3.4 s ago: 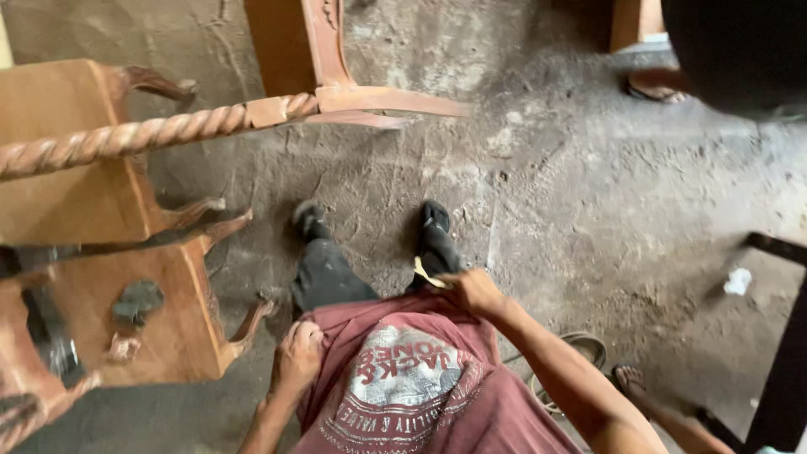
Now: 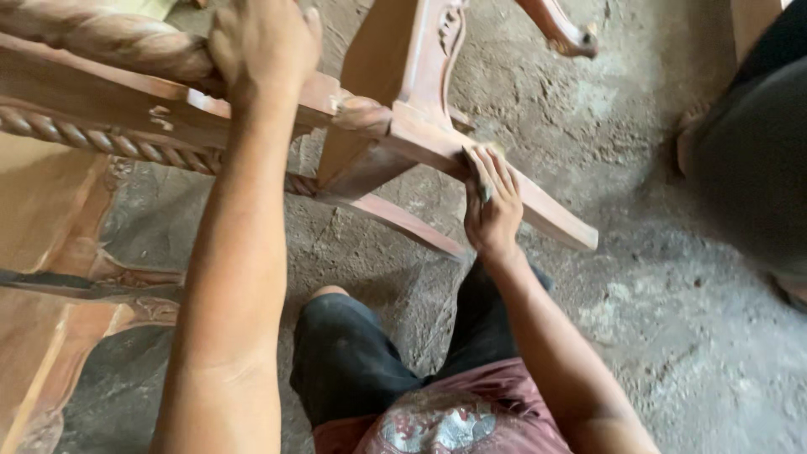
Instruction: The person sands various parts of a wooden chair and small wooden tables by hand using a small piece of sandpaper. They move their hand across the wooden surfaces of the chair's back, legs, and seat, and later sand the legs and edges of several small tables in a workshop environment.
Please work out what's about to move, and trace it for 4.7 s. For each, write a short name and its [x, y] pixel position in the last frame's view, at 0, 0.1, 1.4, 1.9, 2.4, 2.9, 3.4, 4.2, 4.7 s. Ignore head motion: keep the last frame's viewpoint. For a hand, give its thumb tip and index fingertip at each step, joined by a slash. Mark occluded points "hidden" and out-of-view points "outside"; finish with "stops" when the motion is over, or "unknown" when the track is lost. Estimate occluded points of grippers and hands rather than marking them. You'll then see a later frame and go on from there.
carved wooden chair with twisted posts: [359, 120] [354, 119] [319, 112] [331, 107] [346, 102] [351, 87] [362, 85] [361, 90] [359, 76]
small piece of sandpaper: [479, 164] [442, 141] [328, 119] [415, 155] [378, 228] [289, 210] [304, 198] [295, 168] [293, 176]
right hand: [450, 167]/[448, 142] [440, 161]/[444, 133] [359, 136]/[339, 113] [403, 165]/[391, 145] [386, 209]/[405, 212] [376, 148]/[386, 78] [371, 152]/[390, 66] [375, 151]/[408, 64] [384, 142]/[420, 60]

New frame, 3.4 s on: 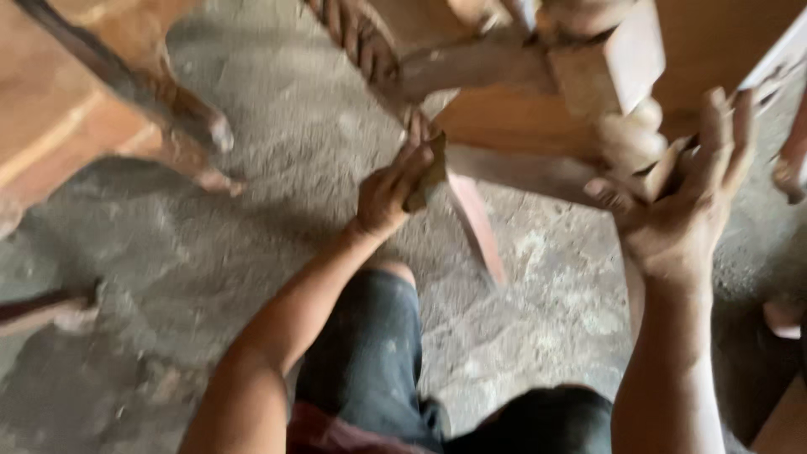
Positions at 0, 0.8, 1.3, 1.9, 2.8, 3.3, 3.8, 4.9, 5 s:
carved wooden chair with twisted posts: [580, 88] [574, 94] [586, 79] [575, 82] [585, 103] [584, 101] [589, 91] [582, 80] [578, 70]
small piece of sandpaper: [426, 174] [425, 125] [421, 135] [396, 151] [393, 150] [422, 128] [358, 177] [384, 147] [319, 120]
left hand: [408, 170]/[420, 155] [421, 134]/[420, 120] [417, 144]/[426, 125] [389, 163]/[396, 150] [410, 160]/[413, 161] [427, 145]/[428, 144] [382, 184]/[379, 172] [382, 157]/[391, 136] [332, 124]/[342, 103]
right hand: [579, 198]/[711, 115] [579, 196]/[731, 127] [596, 193]/[740, 128] [588, 189]/[725, 128] [591, 194]/[737, 130] [592, 193]/[737, 133] [585, 194]/[727, 126] [583, 185]/[731, 117] [581, 183]/[727, 116]

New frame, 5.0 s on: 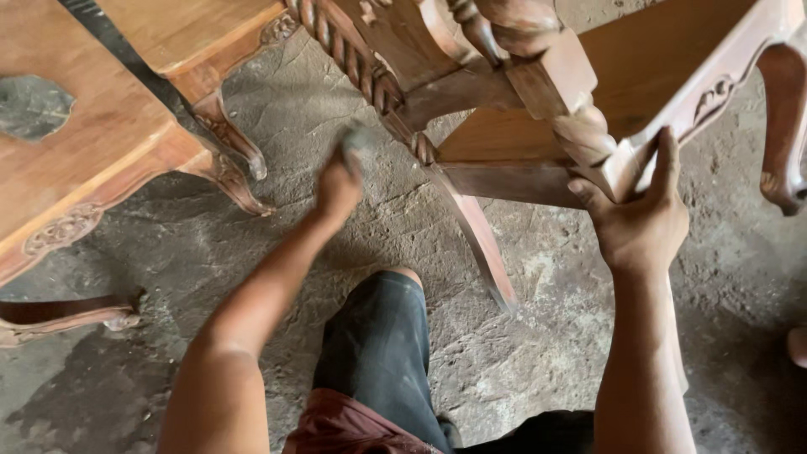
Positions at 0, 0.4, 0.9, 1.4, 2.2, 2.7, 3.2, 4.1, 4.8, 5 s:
carved wooden chair with twisted posts: [552, 101] [542, 97] [538, 92] [532, 86] [545, 89] [560, 81] [600, 123] [592, 129] [577, 126] [562, 118]
small piece of sandpaper: [352, 143] [358, 85] [240, 1] [349, 73] outside outside [507, 281] [727, 340] [718, 363] [686, 271]
left hand: [361, 145]/[371, 129] [376, 102]/[381, 86] [271, 22]/[262, 7] [289, 31]/outside outside outside [533, 259]/[514, 252] [662, 38]/[646, 6] [655, 46]/outside [646, 32]/outside
right hand: [564, 191]/[674, 136] [574, 189]/[675, 142] [579, 183]/[674, 128] [572, 176]/[672, 119] [582, 174]/[689, 117] [587, 174]/[701, 115] [603, 325]/[643, 295] [700, 334]/[739, 319] [694, 352]/[717, 337] [678, 311]/[706, 292]

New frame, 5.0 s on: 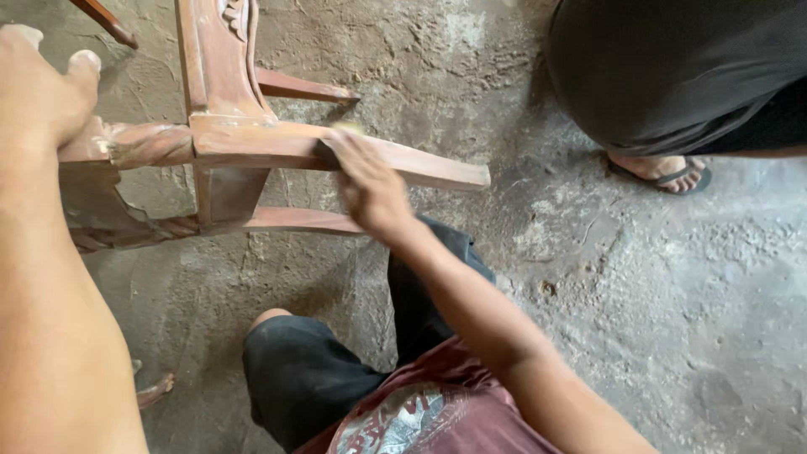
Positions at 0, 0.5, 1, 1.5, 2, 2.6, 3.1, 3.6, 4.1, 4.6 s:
carved wooden chair with twisted posts: [164, 145] [175, 146] [172, 140] [175, 140] [175, 143] [165, 141] [172, 134] [148, 128] [93, 84] [117, 100]
small piece of sandpaper: [334, 145] [253, 122] [238, 125] [253, 137] [227, 31] [250, 39] [233, 41] [222, 45] [202, 30] outside
left hand: [90, 58]/[36, 34] [86, 60]/[46, 31] [93, 63]/[58, 71] [100, 66]/[68, 69] [105, 72]/[70, 80] [102, 66]/[61, 69] [102, 68]/[75, 89] [75, 56]/[26, 48] [57, 45]/[34, 70] [66, 64]/[17, 64]
right hand: [367, 167]/[357, 142] [292, 149]/[272, 119] [267, 155]/[254, 122] [255, 154]/[240, 122] [233, 57]/[235, 39] [254, 52]/[263, 42] [222, 54]/[229, 32] [220, 67]/[217, 43] [176, 41]/[206, 27] outside

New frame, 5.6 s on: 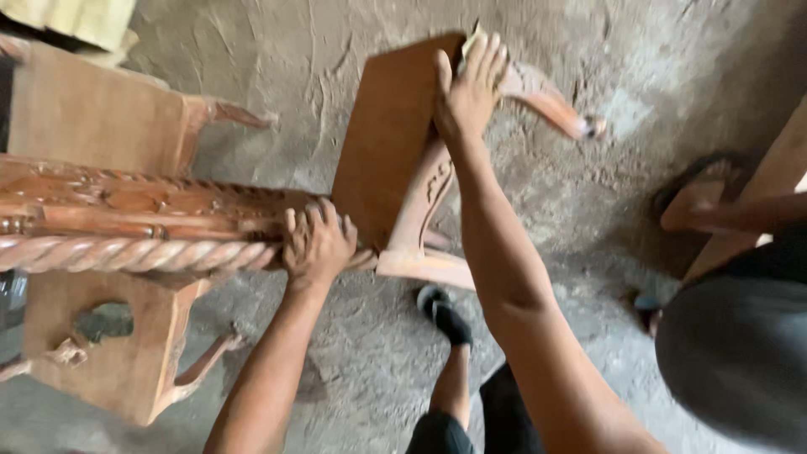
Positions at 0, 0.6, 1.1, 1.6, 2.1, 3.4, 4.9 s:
carved wooden chair with twisted posts: [353, 202] [346, 208] [349, 192] [344, 217] [342, 206] [337, 206] [346, 212]
small piece of sandpaper: [470, 45] [461, 170] [457, 75] [450, 112] [445, 77] [417, 79] [463, 196]
right hand: [430, 85]/[473, 60] [457, 159]/[471, 139] [465, 96]/[476, 62] [443, 116]/[450, 86] [434, 118]/[449, 83] [438, 82]/[431, 52] [461, 206]/[470, 220]

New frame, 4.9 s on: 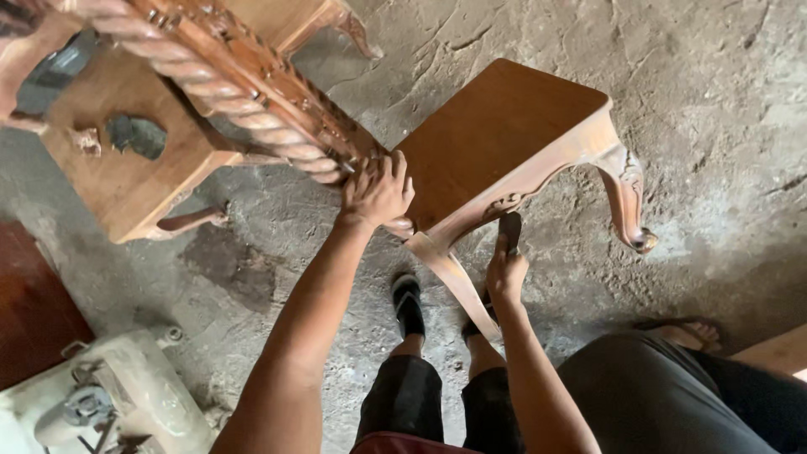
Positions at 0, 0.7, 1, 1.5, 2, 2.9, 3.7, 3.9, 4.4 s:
carved wooden chair with twisted posts: [422, 170] [402, 174] [399, 172] [403, 179] [407, 182] [437, 167] [439, 151] [444, 147] [447, 127]
small piece of sandpaper: [509, 232] [487, 271] [470, 282] [484, 311] [480, 283] [661, 110] [598, 60] [592, 64] [593, 43]
left hand: [409, 182]/[396, 152] [395, 170]/[380, 164] [389, 176]/[375, 174] [379, 176]/[367, 175] [398, 179]/[384, 180] [403, 160]/[385, 137] [407, 142]/[371, 141] [394, 121]/[366, 123] [330, 70]/[328, 78]
right hand: [502, 238]/[498, 255] [480, 280]/[486, 300] [466, 289]/[471, 301] [477, 320]/[478, 319] [477, 294]/[480, 301] [662, 111]/[646, 126] [599, 49]/[620, 64] [588, 57]/[611, 74] [584, 47]/[596, 60]

